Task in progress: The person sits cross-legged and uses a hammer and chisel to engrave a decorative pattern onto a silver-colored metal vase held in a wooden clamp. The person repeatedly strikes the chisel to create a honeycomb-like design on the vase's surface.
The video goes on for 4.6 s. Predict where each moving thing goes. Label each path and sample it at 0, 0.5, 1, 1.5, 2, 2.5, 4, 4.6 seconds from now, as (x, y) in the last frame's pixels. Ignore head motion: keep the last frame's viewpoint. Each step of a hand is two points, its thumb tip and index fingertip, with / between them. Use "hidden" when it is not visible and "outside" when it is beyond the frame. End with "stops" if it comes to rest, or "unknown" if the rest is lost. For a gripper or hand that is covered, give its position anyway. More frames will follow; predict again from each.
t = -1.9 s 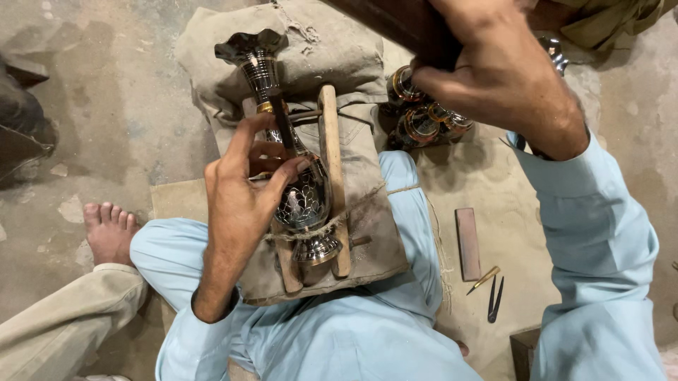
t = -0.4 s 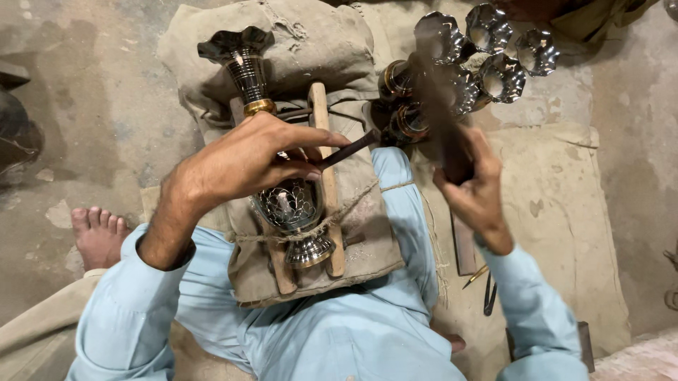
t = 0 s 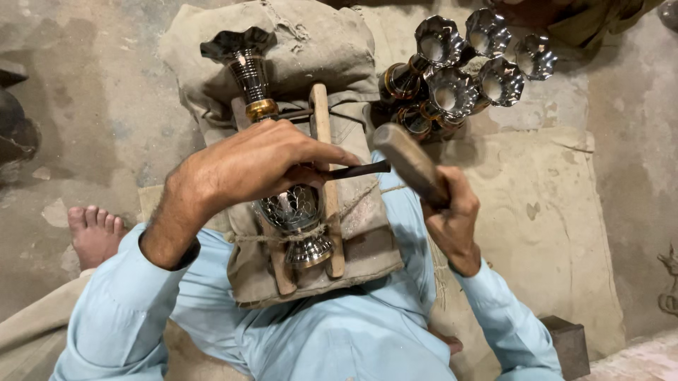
dark metal chisel: (356, 170) (355, 159) (341, 143) (314, 118) (287, 115) (266, 118) (314, 125) (269, 116)
wooden mallet stick: (411, 165) (419, 139) (432, 108) (427, 58) (390, 35) (338, 47) (433, 58) outside
left hand: (321, 182)/(357, 161) (321, 176)/(349, 148) (317, 165)/(334, 126) (308, 156)/(304, 110) (298, 152)/(278, 105) (282, 150)/(257, 112) (299, 162)/(308, 114) (284, 152)/(262, 109)
right hand: (426, 193)/(434, 177) (434, 180)/(438, 156) (432, 152)/(439, 120) (452, 102)/(442, 38) (433, 76)/(401, 8) (419, 40)/outside (473, 109)/(464, 48) (449, 48)/outside

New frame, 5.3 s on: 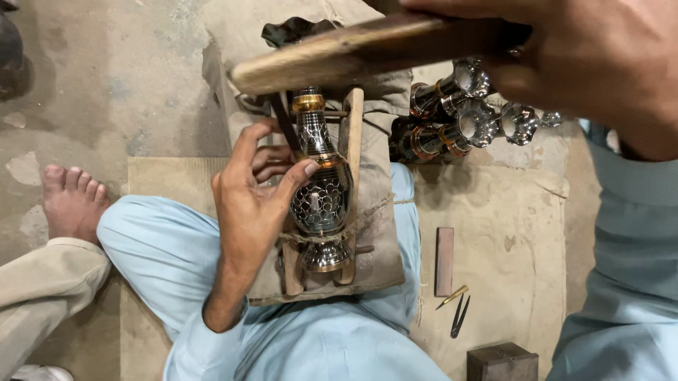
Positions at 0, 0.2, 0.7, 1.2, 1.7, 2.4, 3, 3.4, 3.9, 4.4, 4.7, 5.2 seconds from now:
dark metal chisel: (286, 127) (277, 130) (267, 138) (273, 135) (296, 125) (310, 126) (366, 136) (360, 130) (318, 120) (315, 122) (327, 122) (361, 128)
wooden mallet stick: (397, 49) (382, 50) (370, 39) (403, 12) (419, 26) (471, 40) (457, 95) (490, 97) (441, 100) (424, 79) (437, 77) (473, 99)
left hand: (308, 161)/(283, 126) (305, 166)/(271, 128) (302, 162)/(266, 133) (306, 162)/(269, 128) (319, 161)/(291, 120) (323, 164)/(300, 121) (344, 174)/(362, 124) (343, 169)/(353, 119) (333, 159)/(315, 105) (330, 160)/(309, 108) (336, 162)/(319, 110) (347, 167)/(358, 115)
right hand: (484, 57)/(459, 20) (475, 40)/(463, 14) (470, 44)/(463, 18) (430, 38)/(457, 32) (463, 60)/(447, 27) (482, 88)/(464, 53) (498, 136)/(503, 83) (490, 157)/(512, 106) (484, 133)/(480, 83) (494, 99)/(488, 52) (494, 110)/(481, 53) (478, 149)/(493, 96)

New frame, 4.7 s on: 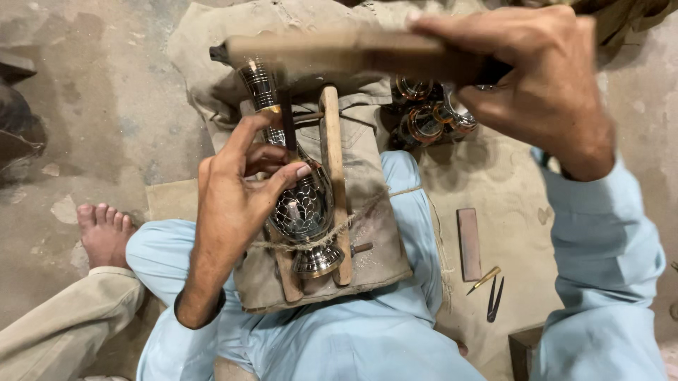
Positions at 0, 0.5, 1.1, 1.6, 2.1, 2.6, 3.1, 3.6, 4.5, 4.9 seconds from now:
dark metal chisel: (288, 127) (323, 127) (248, 142) (264, 171) (274, 177) (276, 175) (271, 183) (276, 131) (370, 141) (366, 139)
wooden mallet stick: (387, 58) (442, 71) (394, 83) (345, 98) (372, 127) (378, 124) (358, 133) (446, 172) (453, 153) (454, 141)
engraved metal vase with gold band: (288, 161) (288, 161) (288, 161) (300, 136) (309, 147) (313, 143) (308, 143) (310, 156) stops
left hand: (305, 166)/(279, 117) (316, 169)/(317, 114) (267, 175)/(249, 122) (280, 202)/(273, 153) (286, 207)/(280, 156) (286, 209)/(283, 163) (281, 213)/(284, 170) (294, 158)/(276, 101) (353, 171)/(388, 122) (345, 168)/(375, 125)
right hand: (462, 80)/(423, 22) (461, 125)/(462, 64) (392, 143)/(372, 75) (345, 147)/(317, 103) (372, 189)/(341, 102) (371, 186)/(344, 127) (363, 201)/(341, 124) (381, 209)/(394, 170) (420, 193)/(434, 190) (426, 182)/(443, 172)

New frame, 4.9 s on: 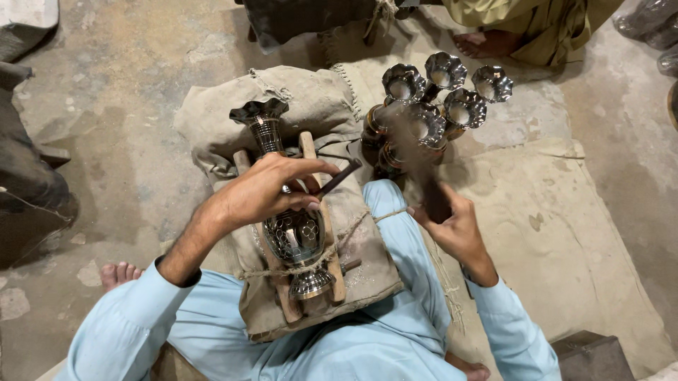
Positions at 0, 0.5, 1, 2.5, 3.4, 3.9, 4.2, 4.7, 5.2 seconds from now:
dark metal chisel: (337, 180) (320, 169) (321, 170) (354, 225) (321, 181) (307, 167) (292, 169) (275, 171) (327, 177)
wooden mallet stick: (421, 169) (410, 122) (393, 151) (411, 234) (390, 165) (374, 102) (351, 80) (315, 86) (373, 177)
left hand: (324, 206)/(343, 168) (314, 199)/(319, 159) (315, 201)/(319, 161) (320, 219)/(356, 211) (312, 205)/(320, 166) (306, 200)/(299, 161) (298, 197)/(285, 160) (296, 197)/(274, 165) (319, 207)/(325, 165)
right hand: (405, 209)/(418, 198) (401, 183)/(402, 153) (409, 191)/(408, 175) (414, 237)/(427, 230) (419, 192)/(421, 166) (426, 143)/(394, 102) (397, 130)/(350, 85) (368, 127)/(314, 73) (404, 188)/(392, 157)

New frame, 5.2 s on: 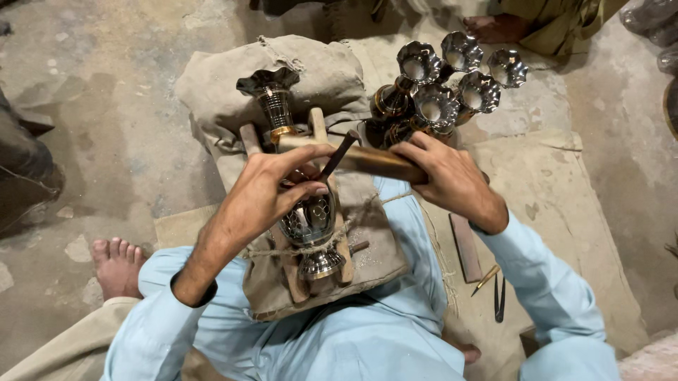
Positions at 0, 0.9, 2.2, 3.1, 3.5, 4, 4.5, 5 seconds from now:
dark metal chisel: (336, 158) (348, 169) (352, 197) (307, 160) (293, 163) (270, 169) (298, 161) (325, 160)
wooden mallet stick: (376, 162) (463, 122) (420, 193) (419, 64) (366, 78) (308, 50) (344, 94) (444, 75)
left hand: (325, 189)/(334, 144) (328, 194)/(346, 157) (321, 207)/(352, 188) (301, 191)/(298, 153) (299, 190)/(282, 153) (295, 191)/(264, 165) (311, 186)/(290, 151) (316, 191)/(317, 148)
right hand: (408, 174)/(398, 142) (435, 187)/(440, 158) (448, 195)/(456, 178) (433, 127)/(432, 69) (415, 104)/(363, 64) (358, 90)/(312, 63) (419, 115)/(375, 62) (438, 143)/(434, 101)

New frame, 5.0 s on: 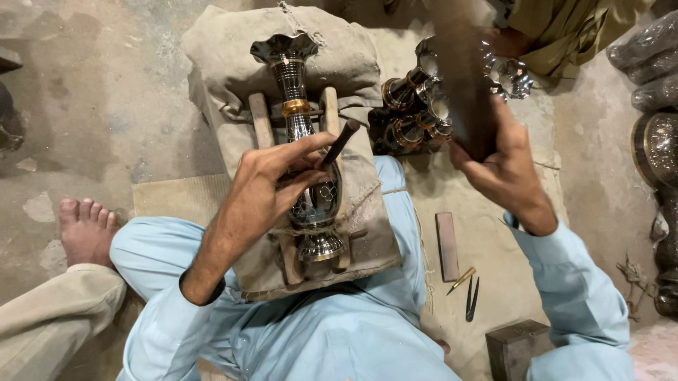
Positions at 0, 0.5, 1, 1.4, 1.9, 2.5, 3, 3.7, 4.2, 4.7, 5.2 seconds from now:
dark metal chisel: (338, 145) (343, 145) (349, 157) (362, 175) (365, 208) (352, 178) (322, 162) (294, 156) (264, 165) (305, 150) (325, 141)
wooden mallet stick: (466, 79) (472, 77) (497, 87) (450, 157) (487, 207) (406, 162) (460, 84) (371, 100) (346, 91) (362, 68) (463, 55)
left hand: (323, 176)/(333, 131) (319, 175)/(335, 134) (322, 184)/(344, 147) (323, 192)/(360, 166) (313, 191)/(364, 191) (310, 195)/(341, 168) (308, 185)/(315, 149) (300, 181)/(284, 145) (295, 183)/(263, 161) (314, 175)/(294, 132) (321, 173)/(319, 131)
right hand: (447, 145)/(453, 103) (456, 150)/(457, 118) (460, 162)/(463, 140) (463, 173)/(473, 163) (455, 177)/(470, 168) (468, 169)/(462, 146) (468, 145)/(490, 100) (433, 93)/(405, 62) (375, 85)/(321, 43) (444, 99)/(405, 41) (477, 124)/(461, 66)

